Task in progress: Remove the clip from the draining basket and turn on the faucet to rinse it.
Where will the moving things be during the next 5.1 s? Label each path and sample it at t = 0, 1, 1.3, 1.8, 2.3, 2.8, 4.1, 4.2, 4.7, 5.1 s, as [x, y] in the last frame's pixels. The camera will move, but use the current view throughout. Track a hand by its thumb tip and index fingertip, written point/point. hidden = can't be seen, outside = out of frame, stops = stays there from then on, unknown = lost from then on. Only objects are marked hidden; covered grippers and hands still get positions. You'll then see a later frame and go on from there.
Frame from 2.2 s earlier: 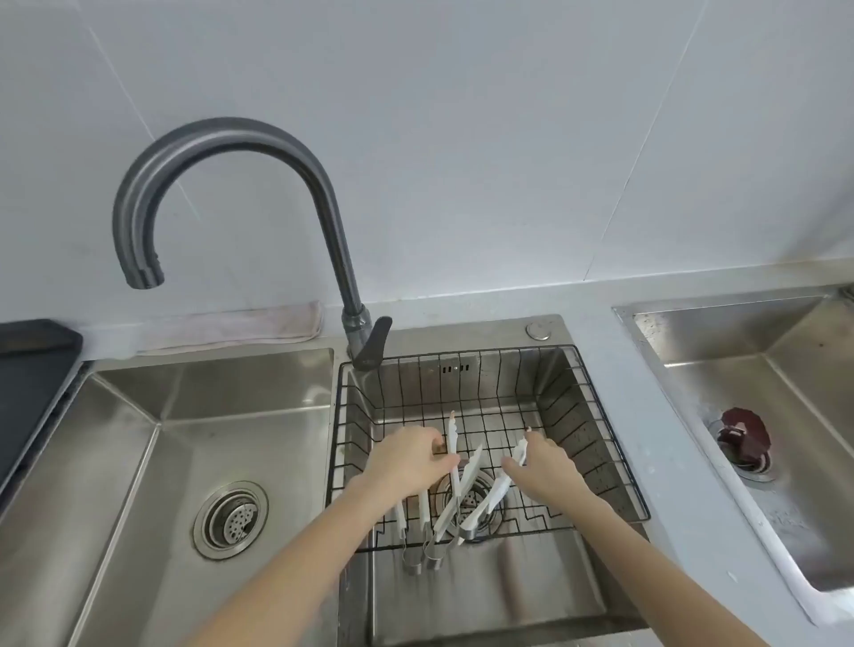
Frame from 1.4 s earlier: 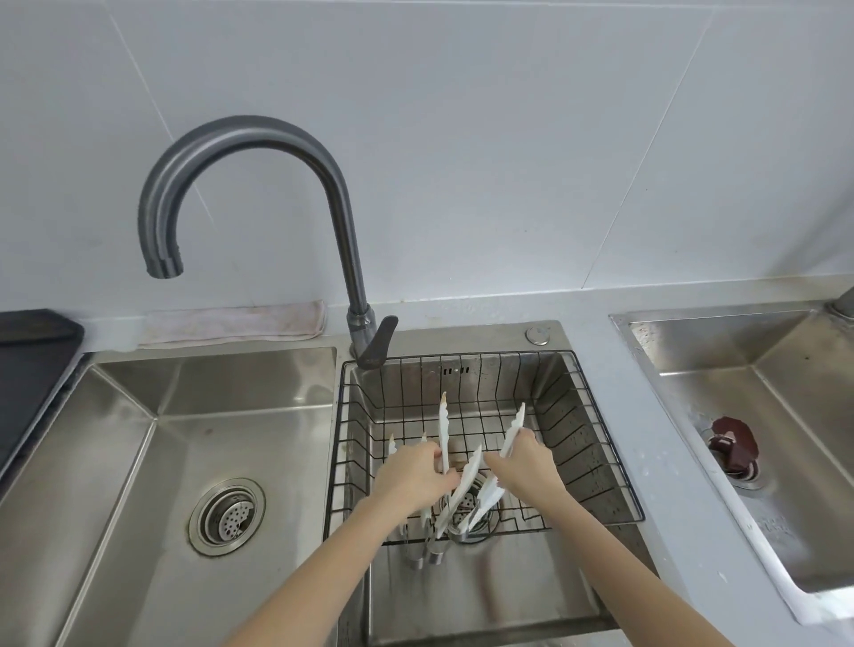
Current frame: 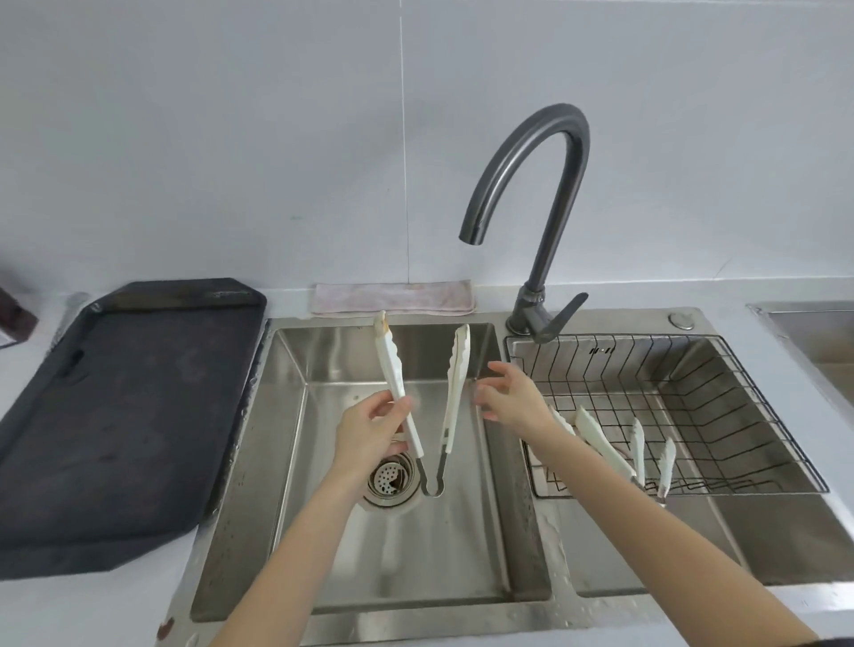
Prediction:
white kitchen tongs: [424, 407] [421, 389] [420, 395] [411, 400] [387, 402] [410, 419] [460, 405] [455, 406] [459, 405] [467, 399]
left hand: [408, 396]/[412, 396] [404, 383]/[408, 379] [406, 392]/[411, 387] [400, 397]/[405, 389] [374, 397]/[379, 390] [381, 428]/[400, 434] [439, 384]/[440, 383] [438, 371]/[440, 368] [444, 337]/[456, 344] [457, 330]/[457, 327]
right hand: [479, 389]/[487, 363] [572, 309]/[575, 302] [572, 316]/[584, 307] [454, 374]/[434, 381] [425, 378]/[415, 379] [429, 339]/[429, 349] [481, 405]/[470, 412] [475, 418]/[460, 427] [459, 425]/[444, 431] [473, 407]/[454, 418]

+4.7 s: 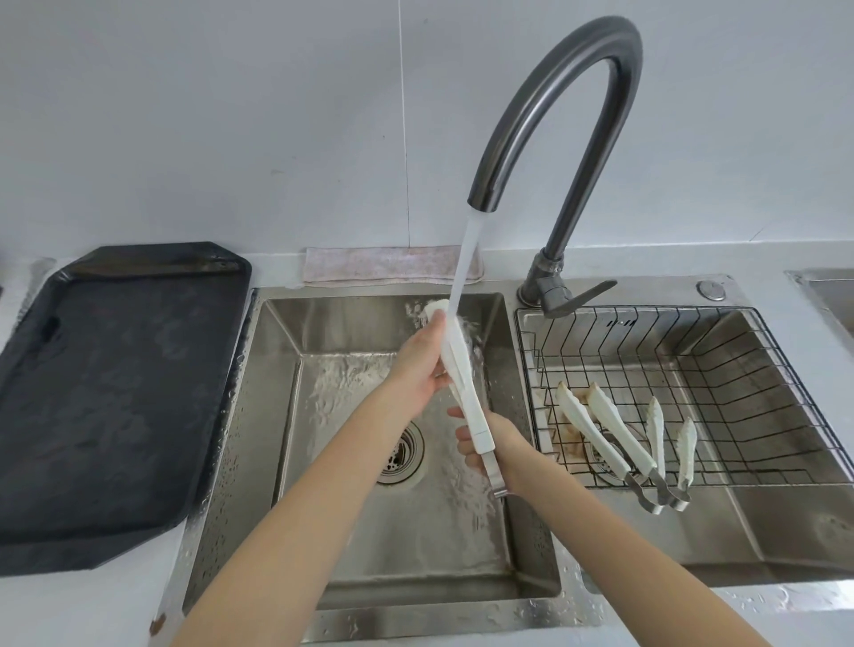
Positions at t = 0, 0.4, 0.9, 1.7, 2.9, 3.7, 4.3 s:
white kitchen tongs: [467, 394] [475, 388] [445, 387] [426, 406] [435, 443] [434, 474] [441, 481]
left hand: [450, 316]/[464, 323] [466, 311]/[466, 306] [420, 310]/[428, 289] [367, 356]/[374, 347] [411, 434]/[411, 413] [412, 455]/[412, 438] [427, 440]/[421, 412]
right hand: [465, 410]/[449, 417] [481, 391]/[460, 401] [468, 373]/[451, 367] [440, 351]/[449, 341] [454, 402]/[460, 400] [453, 449]/[452, 445] [459, 437]/[469, 395]

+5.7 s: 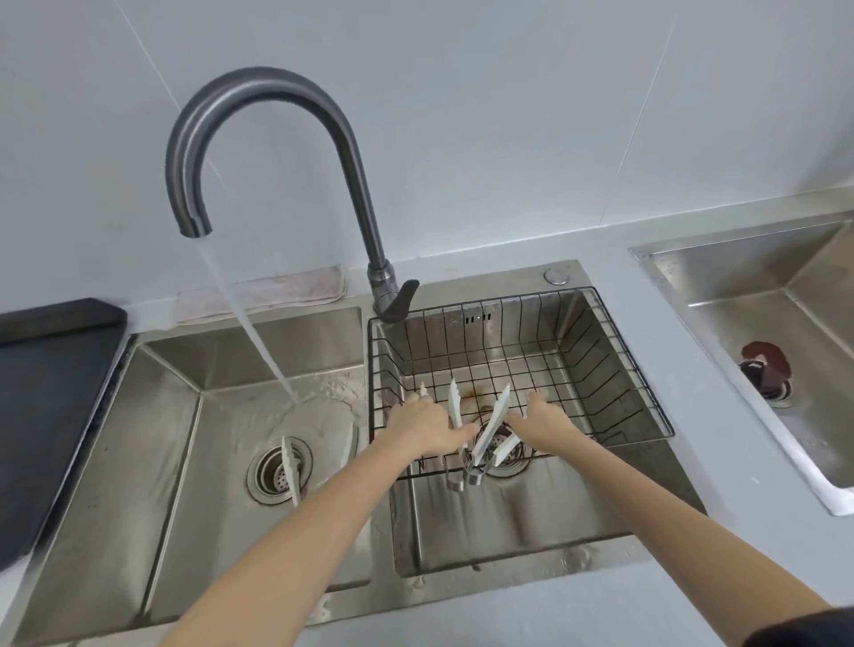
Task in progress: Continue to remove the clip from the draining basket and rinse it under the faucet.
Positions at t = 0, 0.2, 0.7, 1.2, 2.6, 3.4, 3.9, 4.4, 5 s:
white kitchen tongs: [483, 434] [482, 435] [463, 414] [343, 436] [238, 434] [243, 440] [276, 420] [299, 410] [294, 415]
left hand: [478, 424]/[447, 433] [476, 430]/[437, 442] [450, 415]/[434, 413] [291, 397]/[312, 422] [183, 395]/[203, 411] [193, 406]/[221, 414] [255, 401]/[276, 401] [280, 406]/[295, 405] [268, 362]/[274, 359]
right hand: [509, 414]/[525, 413] [508, 422]/[526, 420] [493, 396]/[517, 366] [370, 391]/[384, 368] [281, 356]/[263, 368] [259, 340]/[262, 352] [264, 366]/[274, 388] [281, 357]/[297, 346] [326, 388]/[305, 410]

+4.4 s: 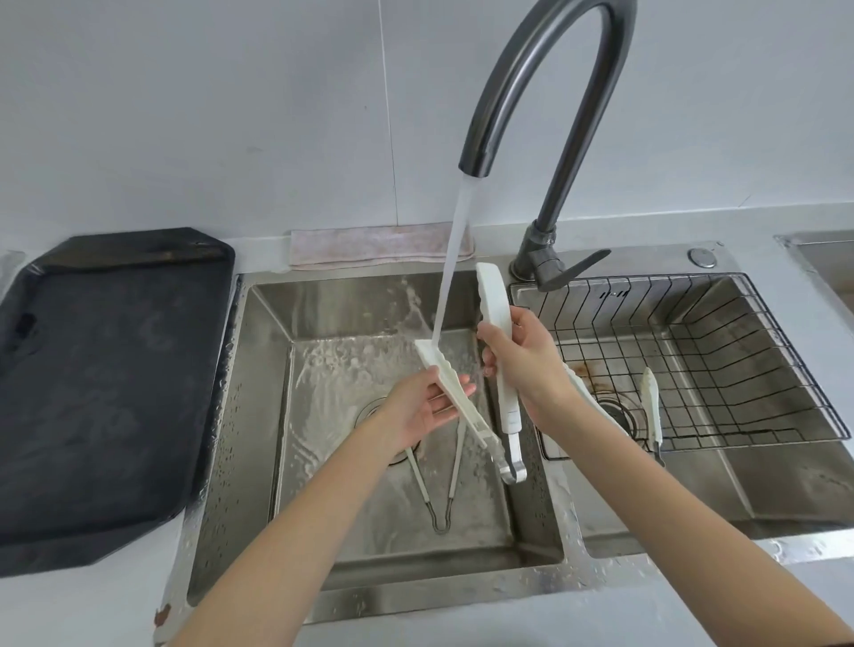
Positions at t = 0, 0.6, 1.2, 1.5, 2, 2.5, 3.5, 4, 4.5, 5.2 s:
white kitchen tongs: [483, 380] [470, 385] [475, 384] [480, 380] [475, 386] [471, 401] [436, 472] [432, 471] stops
left hand: [441, 372]/[458, 372] [452, 325]/[449, 322] [458, 308]/[461, 292] [472, 291]/[471, 294] [443, 296]/[452, 292] [427, 340]/[434, 329] [402, 453]/[387, 423] [402, 457]/[389, 433] [406, 461]/[402, 439] [400, 459]/[394, 446]
right hand: [479, 323]/[485, 311] [486, 356]/[470, 379] [484, 365]/[460, 392] [480, 362]/[457, 386] [498, 357]/[478, 381] [505, 361]/[485, 371] [471, 439]/[470, 440] [468, 440]/[469, 438] [463, 450]/[468, 442] [461, 450]/[464, 441]

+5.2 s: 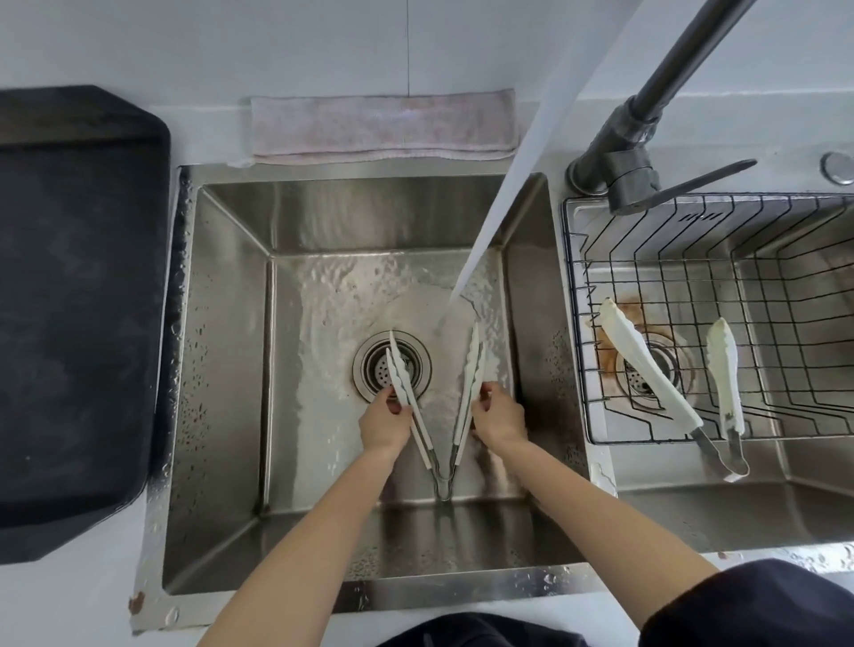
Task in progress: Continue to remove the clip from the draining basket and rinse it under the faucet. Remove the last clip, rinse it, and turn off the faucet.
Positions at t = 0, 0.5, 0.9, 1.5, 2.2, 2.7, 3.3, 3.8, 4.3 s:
white kitchen tongs: [691, 383] [691, 383] [691, 383] [691, 383] [694, 390] [700, 387] [494, 395] [388, 339] [402, 360]
left hand: [407, 407]/[399, 387] [413, 389]/[399, 354] [473, 367]/[465, 311] [678, 362]/[664, 301] [683, 388]/[645, 354] [669, 344]/[623, 313] [475, 374]/[452, 341] [363, 313]/[345, 283] [345, 329]/[350, 318]
right hand: [477, 399]/[479, 385] [465, 391]/[481, 347] [524, 377]/[539, 307] [726, 370]/[737, 306] [715, 372]/[716, 339] [715, 366]/[763, 292] [540, 345]/[524, 317] [442, 309]/[435, 284] [459, 252]/[455, 273]

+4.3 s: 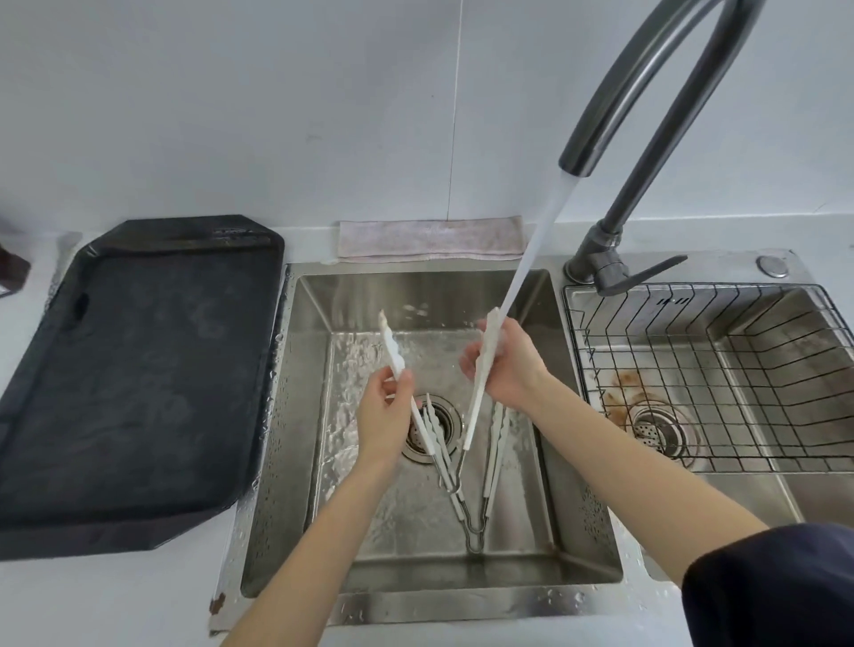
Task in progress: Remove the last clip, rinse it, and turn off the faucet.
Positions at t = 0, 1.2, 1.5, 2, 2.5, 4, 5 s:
white kitchen tongs: [447, 394] [501, 375] [528, 372] [535, 376] [521, 377] [564, 383] [475, 473]
left hand: [405, 369]/[406, 366] [469, 372]/[485, 371] [500, 375]/[509, 373] [500, 337]/[503, 349] [514, 289]/[520, 298] [510, 339]/[516, 324] [448, 461]/[431, 414]
right hand: [487, 318]/[485, 331] [512, 344]/[498, 353] [535, 355]/[528, 346] [563, 359]/[545, 369] [525, 387]/[502, 403] [594, 376]/[582, 381] [505, 470]/[501, 477]

